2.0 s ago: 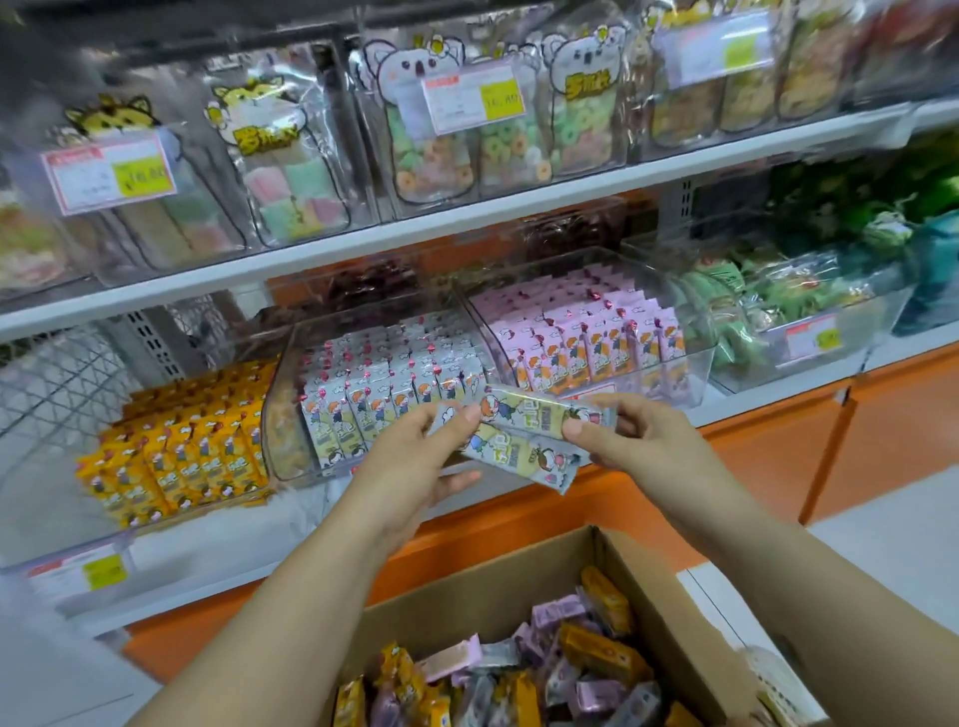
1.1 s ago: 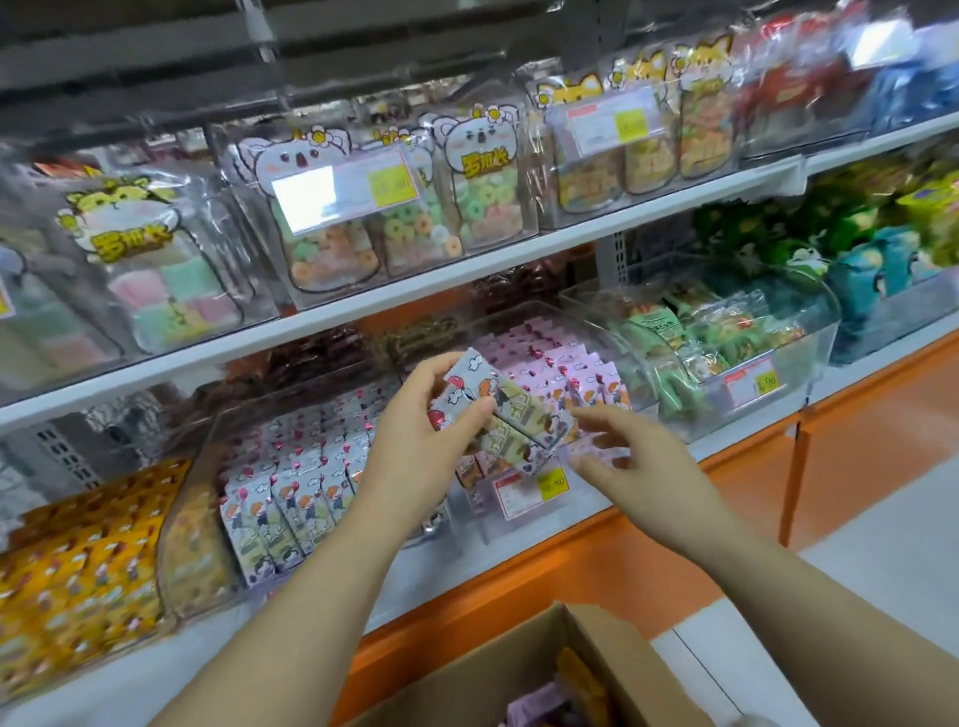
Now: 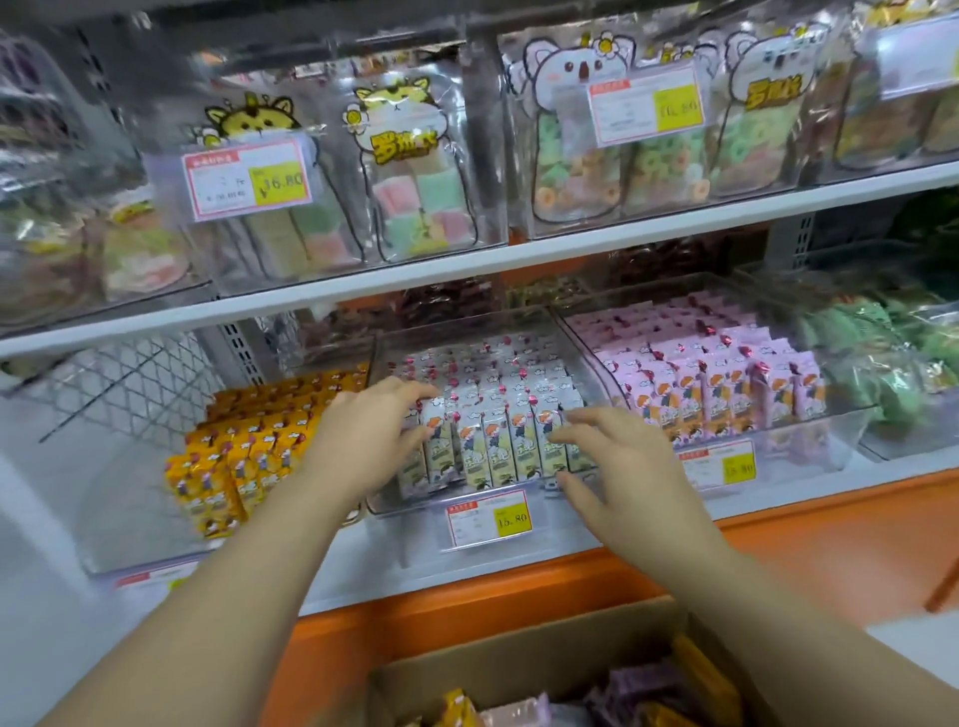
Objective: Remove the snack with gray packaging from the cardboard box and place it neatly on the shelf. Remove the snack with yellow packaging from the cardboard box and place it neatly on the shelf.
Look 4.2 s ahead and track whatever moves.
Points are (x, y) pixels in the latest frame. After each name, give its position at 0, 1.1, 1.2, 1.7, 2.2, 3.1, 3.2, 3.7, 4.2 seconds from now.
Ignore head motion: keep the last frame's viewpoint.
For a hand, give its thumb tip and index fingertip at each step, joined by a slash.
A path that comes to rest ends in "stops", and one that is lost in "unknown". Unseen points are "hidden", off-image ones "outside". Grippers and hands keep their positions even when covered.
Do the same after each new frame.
pair of yellow snack packs: hidden hidden hidden outside outside outside outside (432, 662) (386, 641)
left hand: (434, 421)/(437, 379) (424, 448)/(427, 422) (415, 486)/(423, 463) (378, 725)/(390, 697) outside outside/(419, 711) outside/(435, 694) (445, 688)/(439, 644) (396, 625)/(353, 579)
right hand: (562, 486)/(552, 445) (530, 527)/(509, 505) (517, 582)/(496, 557) outside/(557, 709) outside outside/(450, 725) outside/(446, 702) (475, 629)/(451, 564) (492, 613)/(445, 610)

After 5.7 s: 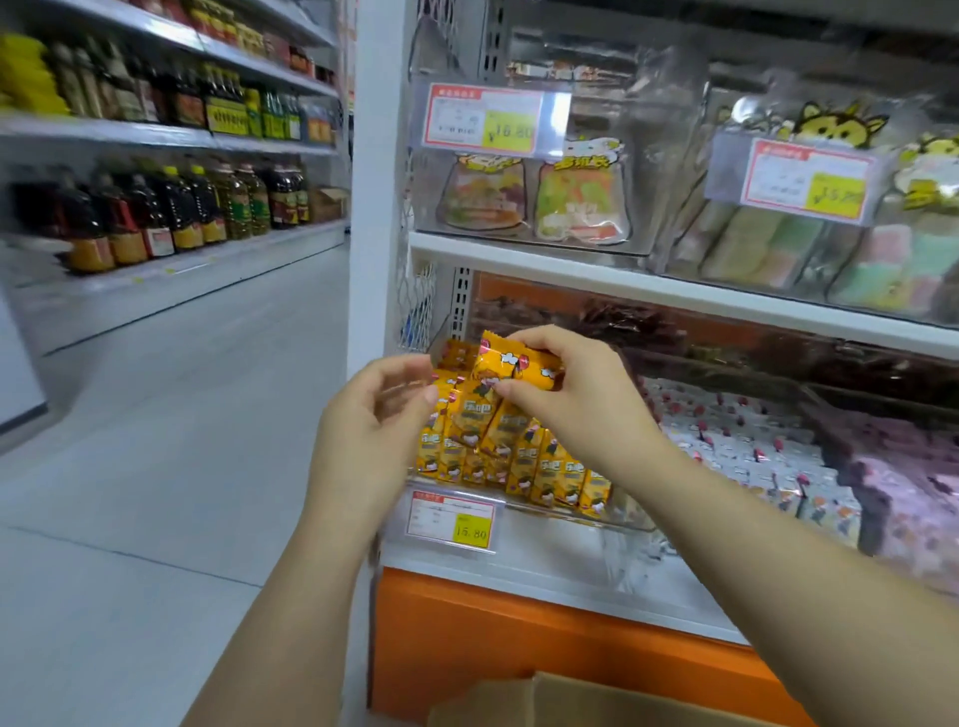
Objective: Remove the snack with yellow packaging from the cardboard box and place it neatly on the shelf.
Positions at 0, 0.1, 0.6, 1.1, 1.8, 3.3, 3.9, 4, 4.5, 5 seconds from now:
pair of yellow snack packs: (498, 393) (470, 415) (439, 439) stops
pair of yellow snack packs: outside outside outside outside outside outside (631, 647) (634, 620) (593, 471) (498, 456)
left hand: (439, 386)/(441, 357) (428, 404)/(433, 379) (395, 432)/(409, 407) (461, 501)/(480, 488) outside (545, 710)/(539, 670) (668, 684)/(645, 600) (651, 678)/(650, 588) (586, 519)/(588, 426) (415, 446)/(426, 416)
right hand: (491, 381)/(492, 344) (467, 397)/(468, 360) (430, 443)/(440, 385) (502, 478)/(493, 450) outside outside (674, 688)/(660, 645) (681, 661)/(675, 625) (612, 463)/(613, 438) (497, 443)/(505, 406)

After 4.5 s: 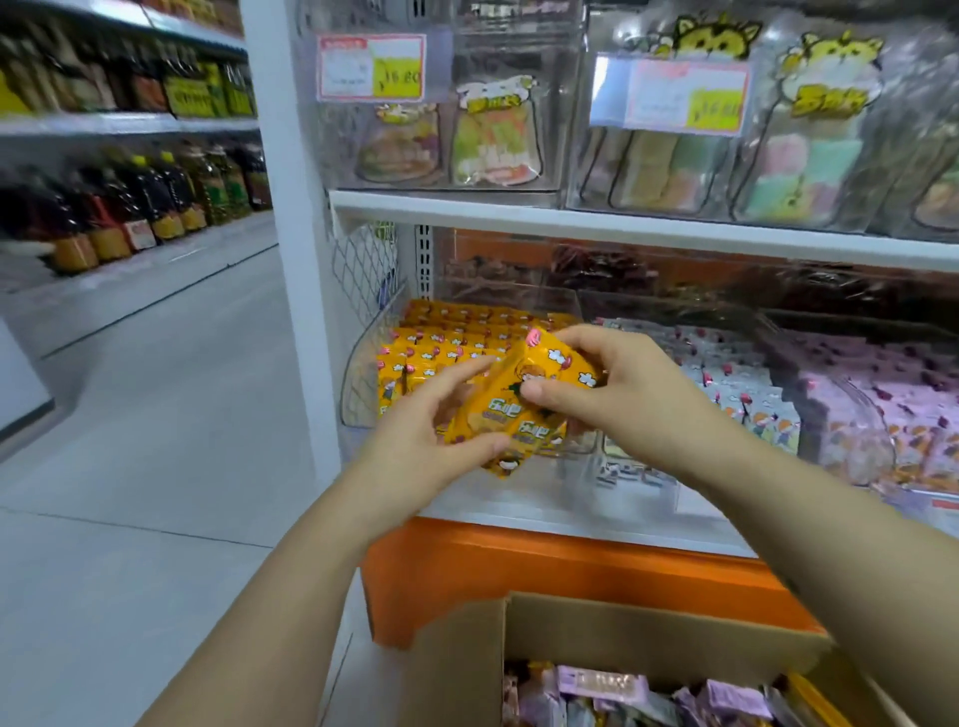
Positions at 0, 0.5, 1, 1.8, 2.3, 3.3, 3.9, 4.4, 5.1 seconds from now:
pair of yellow snack packs: (521, 399) (459, 402) stops
bunch of yellow snack packs: outside outside outside outside outside (684, 640) (583, 679) (576, 656) (605, 533)
left hand: (506, 439)/(499, 354) (364, 393)/(373, 365) (386, 409)/(403, 387) (564, 674)/(579, 658) outside (687, 627)/(668, 584) (595, 659)/(582, 626) (599, 644)/(598, 619) (610, 531)/(622, 493)
right hand: (516, 383)/(519, 361) (451, 388)/(460, 354) (464, 390)/(459, 354) outside/(685, 682) outside/(668, 714) (752, 679)/(747, 654) outside (697, 704)/(675, 681) (629, 547)/(624, 511)

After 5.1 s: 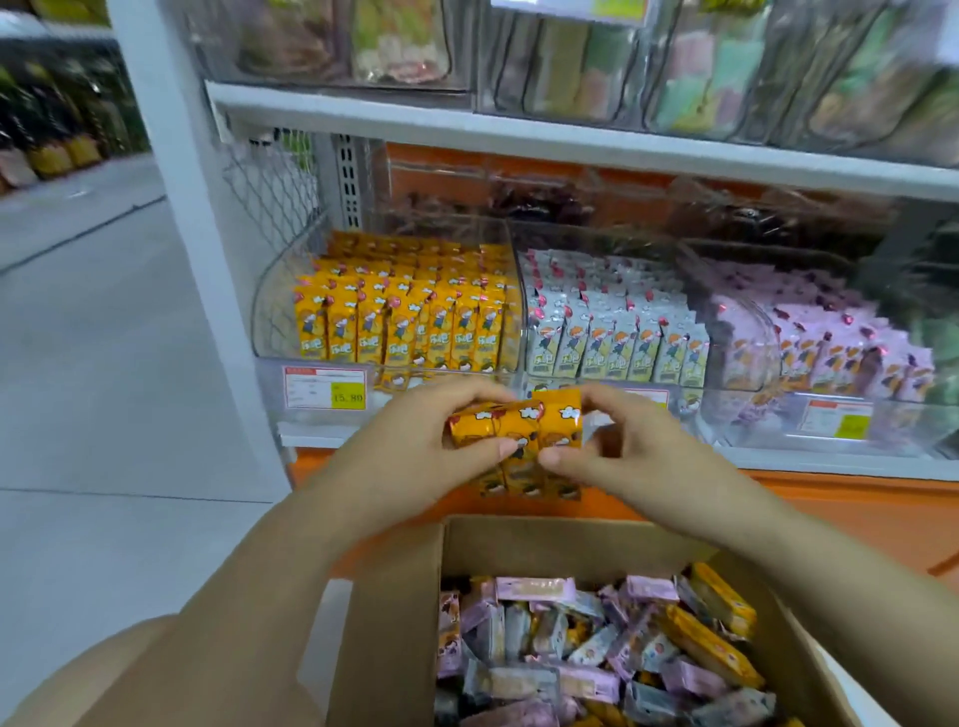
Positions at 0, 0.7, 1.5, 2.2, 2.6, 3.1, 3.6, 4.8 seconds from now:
bunch of yellow snack packs: (520, 442) (452, 351) (457, 342) (436, 342) stops
yellow snack pack: (709, 646) hidden hidden hidden (687, 623) (687, 639) (669, 662) (718, 444)
yellow snack pack: (722, 598) (722, 598) (722, 598) (722, 598) (722, 598) (702, 599) (676, 615) (768, 506)
left hand: (520, 436)/(530, 399) (442, 337)/(442, 305) (449, 315)/(447, 286) (562, 542)/(572, 533) (603, 595)/(606, 587) (696, 621)/(682, 607) (648, 649)/(651, 622) (686, 471)/(699, 450)
right hand: (537, 449)/(535, 418) (452, 327)/(450, 292) (464, 318)/(463, 296) (675, 572)/(667, 548) (684, 610)/(688, 572) (705, 621)/(724, 585) (690, 639)/(684, 617) (794, 485)/(772, 443)

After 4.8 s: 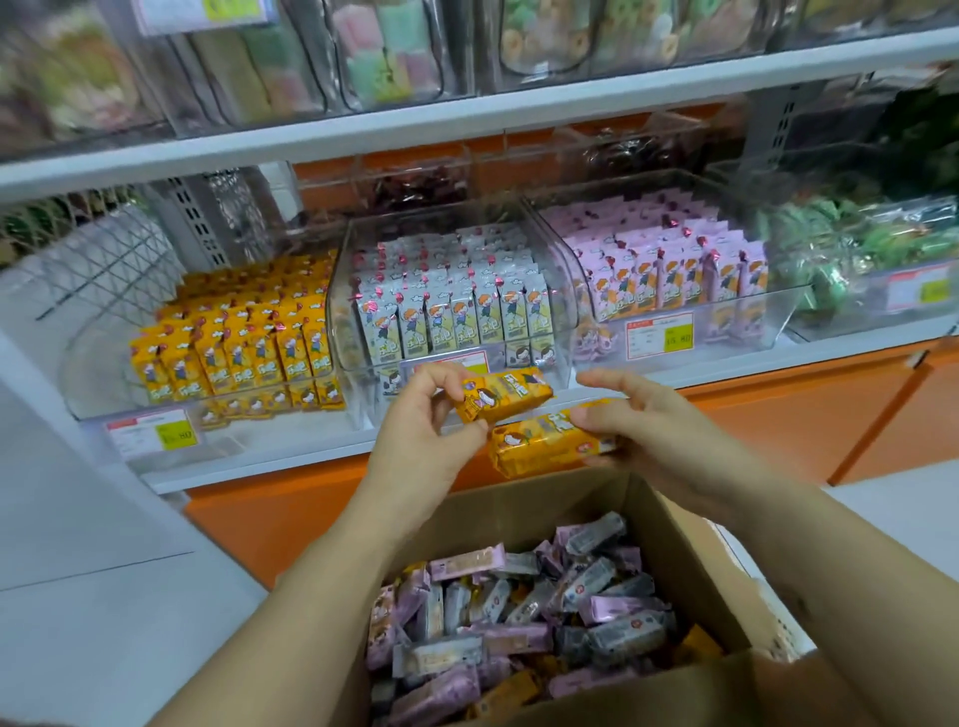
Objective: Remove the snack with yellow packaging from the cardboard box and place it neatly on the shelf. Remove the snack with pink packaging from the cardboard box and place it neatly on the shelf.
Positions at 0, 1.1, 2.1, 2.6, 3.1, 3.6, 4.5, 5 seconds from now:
yellow snack pack: (503, 394) (236, 350) (298, 372) (301, 373) (329, 368) (328, 381) stops
yellow snack pack: (551, 442) (287, 335) (300, 318) (328, 345) hidden hidden hidden hidden
pink snack pack: (382, 627) (382, 627) (382, 627) (382, 627) (382, 627) (382, 627) (421, 591) (427, 600)
gray snack pack: hidden hidden hidden hidden hidden (549, 581) (549, 581) (499, 565)
left hand: (482, 427)/(461, 407) (256, 337)/(212, 260) (290, 360)/(297, 326) (291, 360)/(297, 322) (330, 346)/(323, 317) (299, 364)/(309, 339) (436, 588)/(436, 563) (429, 602)/(436, 576)
right hand: (562, 417)/(563, 379) (264, 334)/(257, 284) (287, 312)/(279, 286) (322, 331)/(316, 307) (313, 360)/(306, 276) (369, 406)/(342, 348) (582, 611)/(579, 540) (552, 605)/(536, 550)

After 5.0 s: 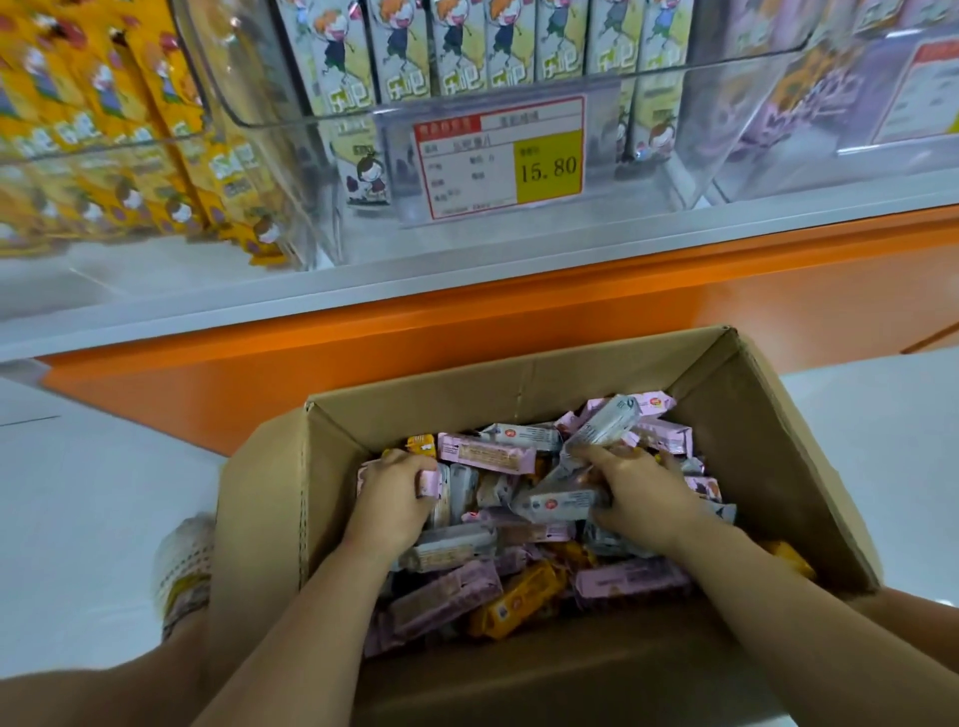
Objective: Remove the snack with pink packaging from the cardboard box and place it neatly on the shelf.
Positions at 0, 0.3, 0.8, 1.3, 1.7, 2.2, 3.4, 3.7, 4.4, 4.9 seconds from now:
pink snack pack: (427, 483) (436, 443) (487, 475) (424, 501) (425, 491) (454, 470) outside hidden outside outside
pink snack pack: (485, 454) (485, 454) (485, 454) (485, 454) (474, 454) (521, 426) outside hidden outside outside
gray snack pack: (557, 502) (558, 467) (635, 521) (583, 494) (571, 498) (557, 502) hidden hidden hidden hidden
left hand: (430, 488)/(438, 457) (448, 432)/(441, 401) (484, 419)/(465, 413) (405, 484)/(405, 466) (401, 478)/(416, 470) (453, 442)/(434, 444) outside unknown
right hand: (587, 499)/(568, 432) (577, 447)/(575, 433) (629, 458)/(625, 439) (578, 489)/(558, 459) (502, 471)/(512, 441) (566, 430)/(520, 401) unknown

